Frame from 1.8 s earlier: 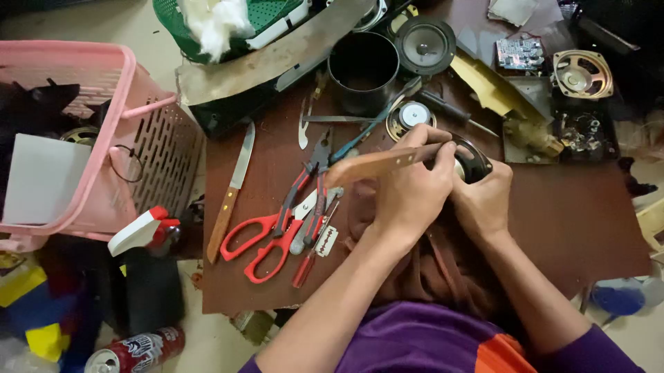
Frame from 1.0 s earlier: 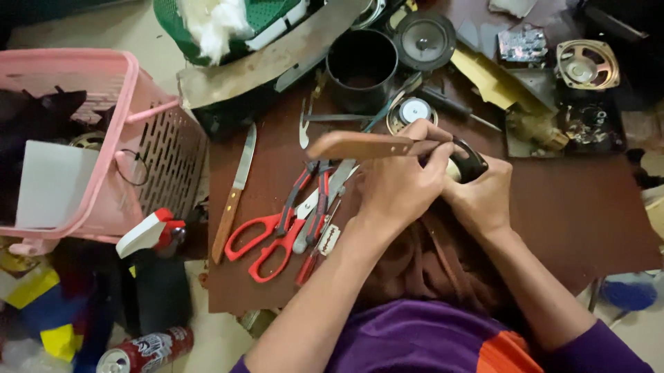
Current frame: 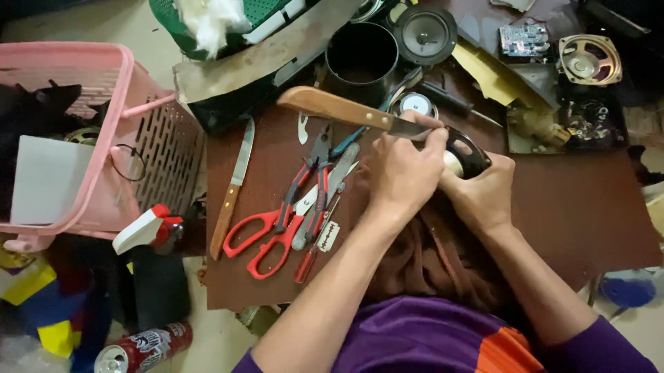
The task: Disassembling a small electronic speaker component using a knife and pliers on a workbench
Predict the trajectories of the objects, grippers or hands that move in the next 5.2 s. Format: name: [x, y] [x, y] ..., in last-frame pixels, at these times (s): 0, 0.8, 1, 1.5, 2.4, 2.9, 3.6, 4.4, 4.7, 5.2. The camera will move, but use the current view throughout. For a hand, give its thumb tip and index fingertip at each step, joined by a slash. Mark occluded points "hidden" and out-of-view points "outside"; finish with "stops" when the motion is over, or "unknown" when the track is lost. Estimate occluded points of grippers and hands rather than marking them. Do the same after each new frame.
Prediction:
wooden-handled knife: [367, 117] [380, 127] [374, 129] [380, 135] [374, 144] [375, 143] [390, 171] [421, 204] [410, 196] [392, 173]
left hand: [441, 134]/[441, 128] [454, 134]/[456, 130] [451, 137]/[449, 131] [455, 137]/[453, 132] [450, 139]/[450, 135] [449, 139]/[448, 135] [457, 148]/[460, 146] [464, 156]/[466, 150] [466, 154]/[464, 149] [458, 144]/[457, 145]
right hand: [433, 162]/[448, 173] [441, 162]/[453, 173] [436, 164]/[451, 175] [437, 166]/[454, 175] [436, 166]/[449, 172] [435, 169]/[448, 164] [444, 165]/[459, 184] stops

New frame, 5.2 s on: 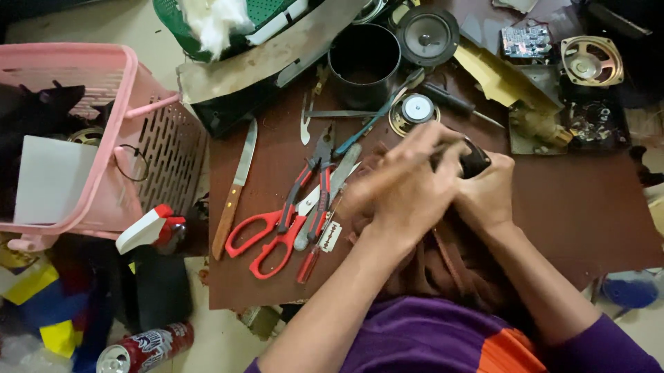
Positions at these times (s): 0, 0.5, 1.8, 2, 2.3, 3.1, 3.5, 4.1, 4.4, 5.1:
wooden-handled knife: [394, 174] [381, 120] [334, 129] [332, 146] [352, 144] [390, 150] [397, 152] [370, 111] [389, 126] [335, 119]
small black speaker with silver magnet: [472, 160] [473, 159] [443, 158] [448, 156] [453, 155] [461, 155] [462, 157] [446, 157] [458, 157] [447, 153]
left hand: [461, 146]/[460, 147] [464, 149]/[459, 145] [409, 139]/[408, 136] [417, 132]/[417, 129] [427, 134]/[425, 130] [452, 140]/[451, 136] [457, 142]/[459, 137] [434, 137]/[433, 131] [456, 143]/[452, 133] [430, 130]/[423, 125]
right hand: [448, 166]/[461, 184] [450, 159]/[461, 187] [422, 169]/[457, 148] [426, 168]/[463, 153] [431, 166]/[464, 156] [439, 163]/[462, 157] [435, 162]/[457, 156] [420, 169]/[453, 158] [432, 165]/[457, 156] [423, 168]/[464, 141]

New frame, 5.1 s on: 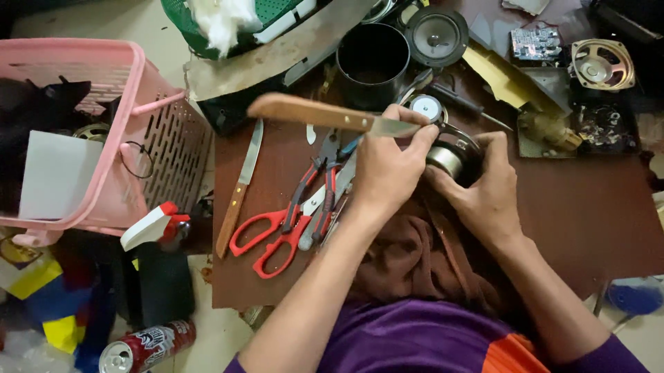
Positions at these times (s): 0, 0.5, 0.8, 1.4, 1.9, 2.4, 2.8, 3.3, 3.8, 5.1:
wooden-handled knife: [340, 118] [367, 136] [376, 136] [385, 125] [400, 134] [383, 143] [371, 133] [356, 145] [370, 161] [374, 152]
small black speaker with silver magnet: [452, 154] [462, 148] [466, 149] [466, 150] [471, 154] [459, 154] [454, 156] [453, 158] [463, 147] [457, 154]
left hand: [436, 131]/[429, 126] [445, 134]/[442, 130] [448, 130]/[445, 126] [452, 130]/[449, 124] [464, 134]/[457, 130] [450, 136]/[443, 130] [448, 135]/[441, 131] [430, 140]/[426, 136] [446, 138]/[441, 134] [446, 135]/[440, 129]
right hand: [427, 169]/[469, 143] [438, 161]/[472, 121] [440, 158]/[473, 122] [438, 162]/[473, 122] [437, 160]/[472, 124] [429, 166]/[465, 125] [424, 168]/[457, 126] [435, 176]/[479, 132] [435, 158]/[477, 120] [426, 169]/[457, 133]

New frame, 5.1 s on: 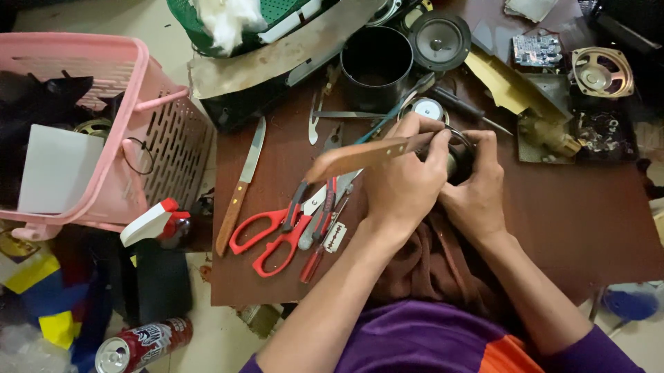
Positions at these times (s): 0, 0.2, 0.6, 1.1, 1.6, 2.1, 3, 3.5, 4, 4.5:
wooden-handled knife: [378, 152] [383, 146] [404, 144] [408, 147] [390, 139] [383, 148] [385, 115] [370, 111] [372, 106] [354, 116]
left hand: [449, 137]/[443, 132] [447, 136]/[442, 130] [459, 143]/[460, 140] [461, 148]/[460, 141] [449, 136]/[447, 130] [447, 135]/[444, 131] [446, 130]/[442, 133] [454, 130]/[447, 131] [455, 126]/[443, 142] [434, 129]/[430, 127]
right hand: [428, 170]/[459, 135] [429, 170]/[461, 136] [433, 166]/[462, 138] [438, 161]/[461, 139] [433, 164]/[462, 136] [425, 170]/[459, 141] stops

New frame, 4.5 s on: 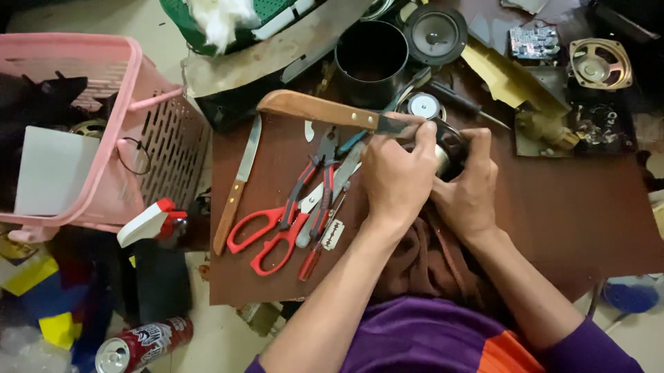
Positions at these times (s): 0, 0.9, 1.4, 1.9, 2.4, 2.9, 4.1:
wooden-handled knife: [349, 116] [346, 106] [349, 106] [352, 105] [365, 103] [341, 114] [369, 134]
left hand: [429, 128]/[425, 126] [425, 124]/[420, 126] [436, 129]/[430, 129] [436, 127]/[430, 127] [446, 121]/[441, 129] [427, 122]/[426, 130] [445, 130]/[434, 128]

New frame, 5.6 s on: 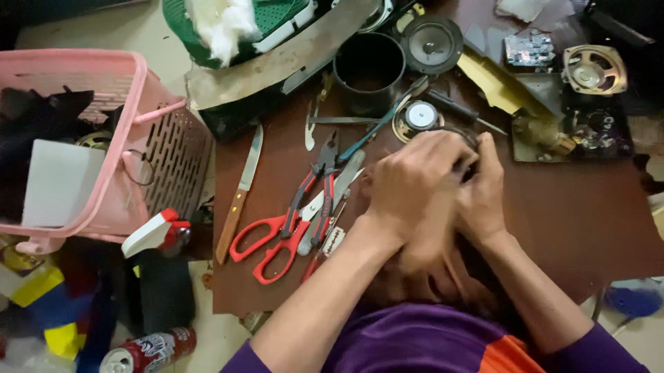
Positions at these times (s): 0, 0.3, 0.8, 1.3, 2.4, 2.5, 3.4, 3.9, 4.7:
wooden-handled knife: [438, 212] [387, 168] [339, 152] [377, 161] [394, 180] [399, 185] [371, 156] [362, 141] [405, 162]
small black speaker with silver magnet: [465, 155] [458, 159] [434, 151] [446, 150] [453, 155] [455, 154] [451, 154] [452, 162] [465, 162]
left hand: [469, 155]/[462, 155] [452, 137]/[441, 135] [406, 129]/[398, 136] [428, 125]/[424, 128] [446, 132]/[438, 133] [453, 133]/[440, 136] [443, 136]/[437, 133] [443, 136]/[432, 136] [458, 145]/[452, 140]
right hand: [432, 167]/[459, 153] [425, 166]/[458, 152] [420, 169]/[451, 154] [431, 163]/[454, 141] [433, 170]/[452, 142] [431, 169]/[451, 140] [427, 173]/[450, 135] [424, 170]/[455, 147] [436, 164]/[467, 153]

